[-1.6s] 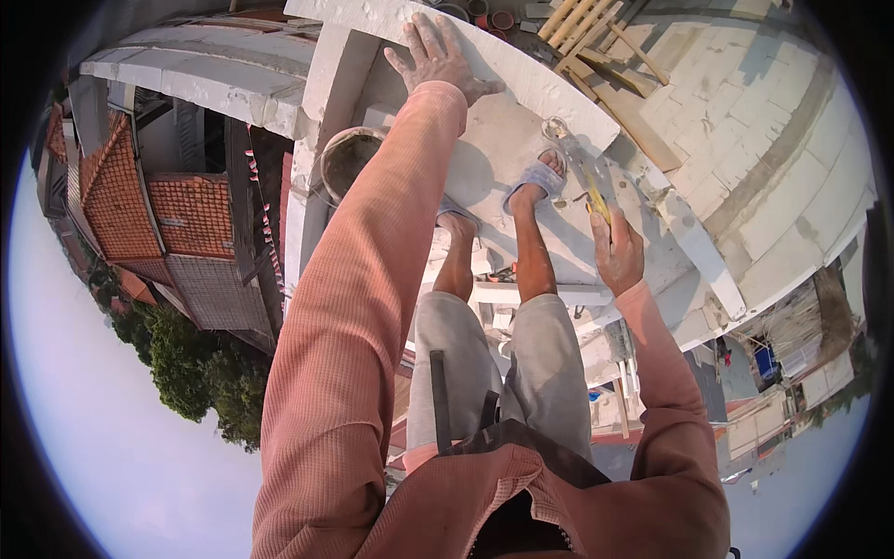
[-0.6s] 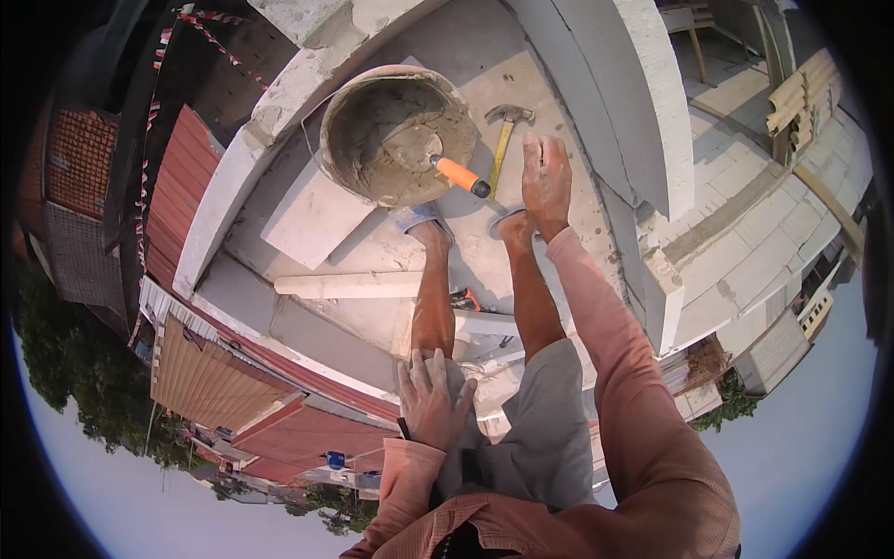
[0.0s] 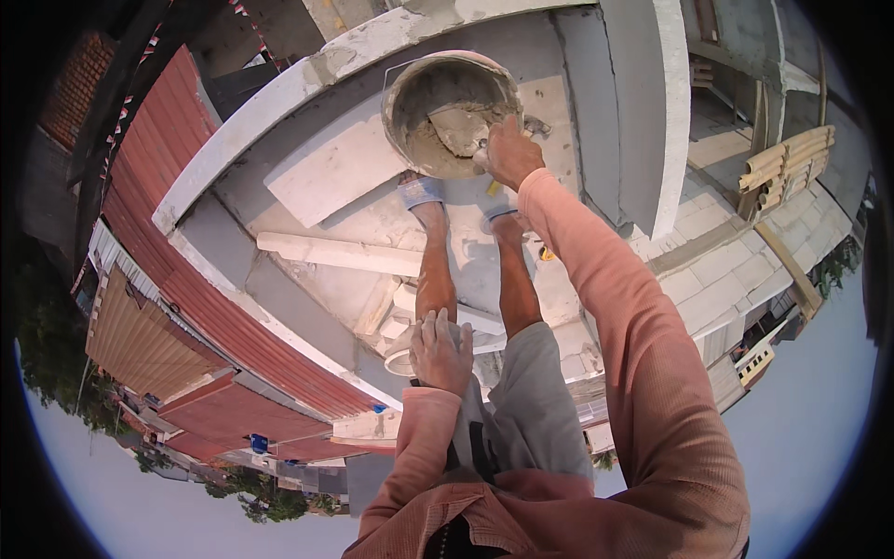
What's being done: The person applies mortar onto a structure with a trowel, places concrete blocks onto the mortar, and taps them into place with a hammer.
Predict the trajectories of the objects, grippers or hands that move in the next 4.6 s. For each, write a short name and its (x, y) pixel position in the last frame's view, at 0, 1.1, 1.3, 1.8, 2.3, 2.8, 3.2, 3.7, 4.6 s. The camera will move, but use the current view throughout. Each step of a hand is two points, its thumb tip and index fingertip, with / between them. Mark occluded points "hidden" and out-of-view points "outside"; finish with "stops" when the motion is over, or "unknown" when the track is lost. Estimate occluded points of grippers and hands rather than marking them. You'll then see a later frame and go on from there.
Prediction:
trowel with orange handle: (472, 140) (522, 194) (596, 236) (698, 211) (642, 189) (650, 103) (637, 18) outside (677, 54)
left hand: (466, 329)/(441, 310) (397, 161)/(364, 153) (404, 182)/(355, 180) (667, 89)/outside (629, 84)/outside unknown
right hand: (486, 153)/(497, 140) (541, 212)/(548, 212) (606, 266)/(607, 264) (695, 236)/(691, 234) (653, 207)/(651, 207) (664, 126)/(660, 126) (655, 46)/(652, 42) (650, 11)/(642, 4) (679, 68)/(677, 61)

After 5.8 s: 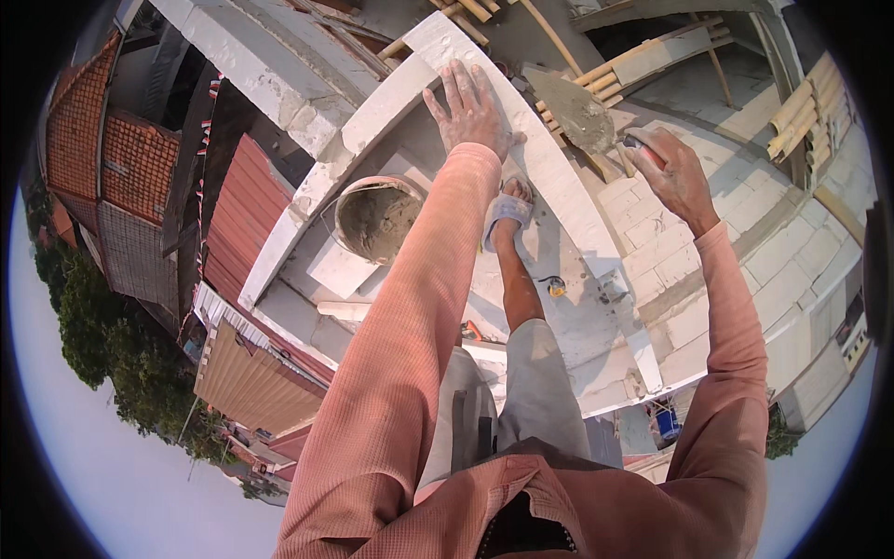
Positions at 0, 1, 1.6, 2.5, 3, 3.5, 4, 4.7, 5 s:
trowel with orange handle: (598, 133) (412, 238) (425, 222) (449, 121) (521, 148) (423, 227) (417, 257) (506, 143) (525, 163)
left hand: (521, 134)/(471, 69) (450, 368)/(430, 355) (456, 364)/(436, 352) (446, 364)/(427, 353) (442, 363)/(425, 351) (441, 363)/(425, 351) (443, 363)/(425, 353) (429, 369)/(415, 354) (431, 368)/(417, 354)
right hand: (633, 151)/(634, 130) (436, 231)/(434, 225) (445, 254)/(449, 227) (434, 136)/(440, 143) (500, 172)/(517, 164) (436, 228)/(434, 217) (428, 266)/(435, 255) (485, 161)/(493, 162) (510, 180)/(515, 191)

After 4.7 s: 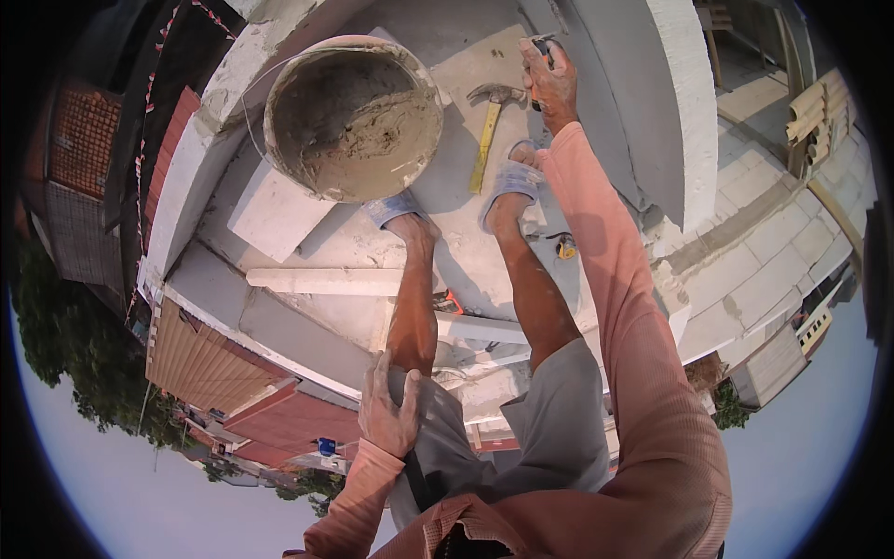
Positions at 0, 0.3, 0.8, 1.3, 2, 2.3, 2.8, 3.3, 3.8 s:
trowel with orange handle: (553, 31) (575, 64) (554, 62) (569, 27) (546, 21) outside (557, 4) (386, 135) (397, 159)
left hand: (417, 377)/(389, 351) (421, 376)/(393, 352) (427, 373)/(395, 351) (428, 374)/(396, 354) (429, 367)/(397, 348) (430, 370)/(397, 350) (432, 368)/(400, 348) (440, 365)/(409, 345) (433, 368)/(402, 347)
right hand: (519, 49)/(525, 59) (551, 84)/(553, 102) (519, 75)/(530, 81) (536, 44)/(540, 66) (513, 31)/(527, 44) (495, 5)/(503, 21) (513, 25)/(527, 36) (425, 125)/(429, 115) (434, 172)/(434, 147)

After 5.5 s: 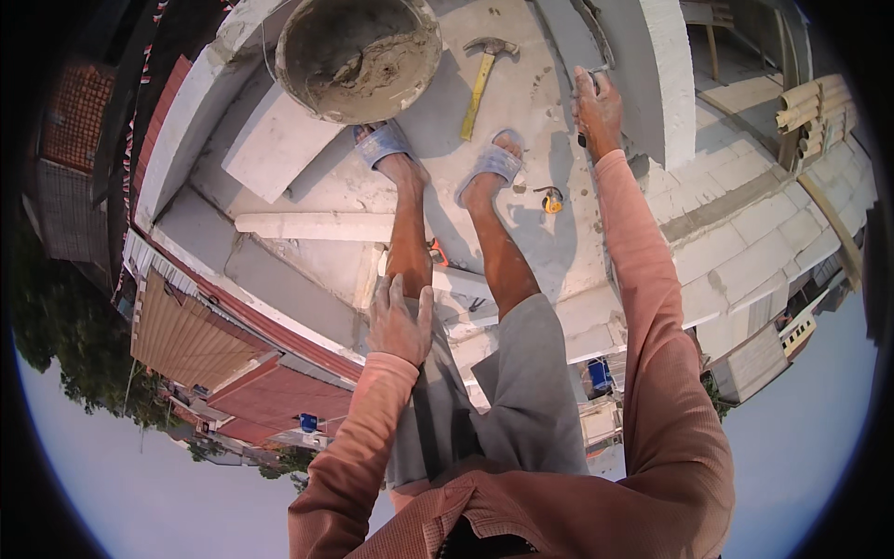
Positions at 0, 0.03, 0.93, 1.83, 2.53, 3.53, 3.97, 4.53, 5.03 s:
trowel with orange handle: (601, 53) (602, 51) (602, 52) (419, 64) (383, 98) (631, 146) (611, 111) (635, 159) (626, 142)
right hand: (574, 71)/(577, 92) (575, 71)/(579, 91) (582, 70)/(581, 91) (469, 79)/(472, 64) (440, 106)/(426, 82) (610, 161)/(602, 177) (588, 121)/(592, 125) (616, 182)/(613, 192) (606, 161)/(606, 169)

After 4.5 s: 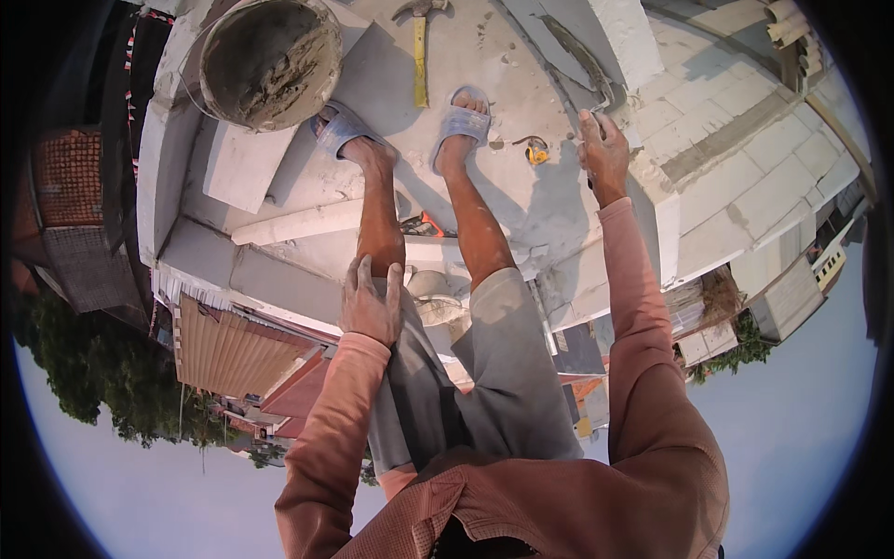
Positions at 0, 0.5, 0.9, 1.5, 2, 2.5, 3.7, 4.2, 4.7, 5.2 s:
trowel with orange handle: (598, 87) (582, 71) (590, 99) (585, 96) (586, 83) (583, 69) (558, 123) (519, 68) (618, 77) (625, 34)
left hand: (397, 269)/(364, 259) (395, 270)/(363, 261) (393, 268)/(363, 259) (389, 268)/(360, 258) (386, 267)/(358, 258) (385, 269)/(356, 259) (328, 247)/(304, 235) (320, 250)/(311, 225) (534, 47)/outside (559, 42)/outside
right hand: (581, 116)/(583, 128) (563, 95)/(570, 104) (576, 119)/(574, 134) (570, 121)/(576, 134) (569, 107)/(569, 119) (567, 87)/(562, 100) (535, 130)/(520, 138) (507, 69)/(501, 76) (619, 100)/(610, 105) (631, 53)/(628, 77)

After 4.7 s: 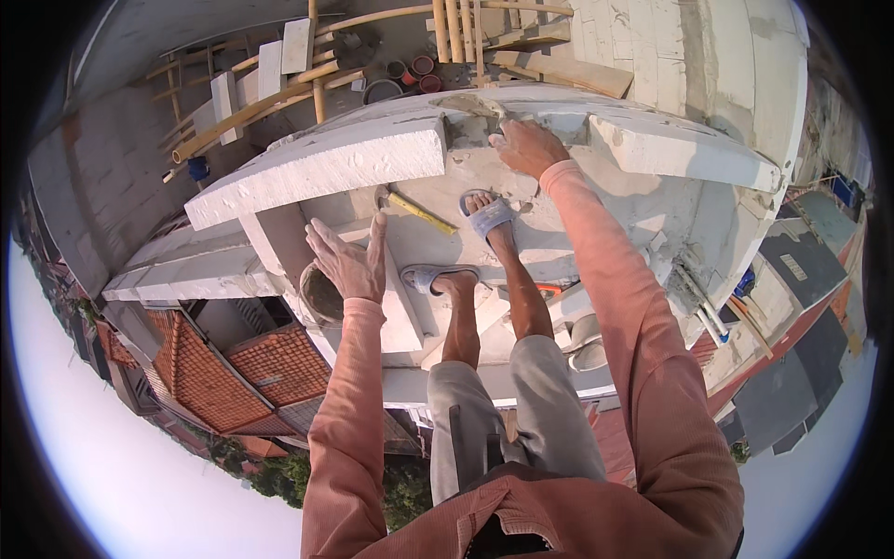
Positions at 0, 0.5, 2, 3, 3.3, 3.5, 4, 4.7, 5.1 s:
trowel with orange handle: (482, 110) (431, 92) (333, 264) (363, 308) (405, 278) (408, 308) (345, 301) stops
left hand: (382, 224)/(313, 225) (403, 180)/(315, 179) (465, 257)/(419, 253) (491, 389)/(466, 383) (485, 388)/(458, 379) (478, 393)/(453, 383) (473, 391)/(449, 380) (459, 382)/(441, 376) (445, 371)/(435, 372)
right hand: (490, 135)/(503, 135) (445, 106)/(473, 114) (380, 275)/(386, 256) (385, 311)/(400, 303) (408, 287)/(427, 292) (425, 310)/(444, 315) (411, 340)/(430, 328) (515, 405)/(525, 366) (514, 388)/(521, 354)

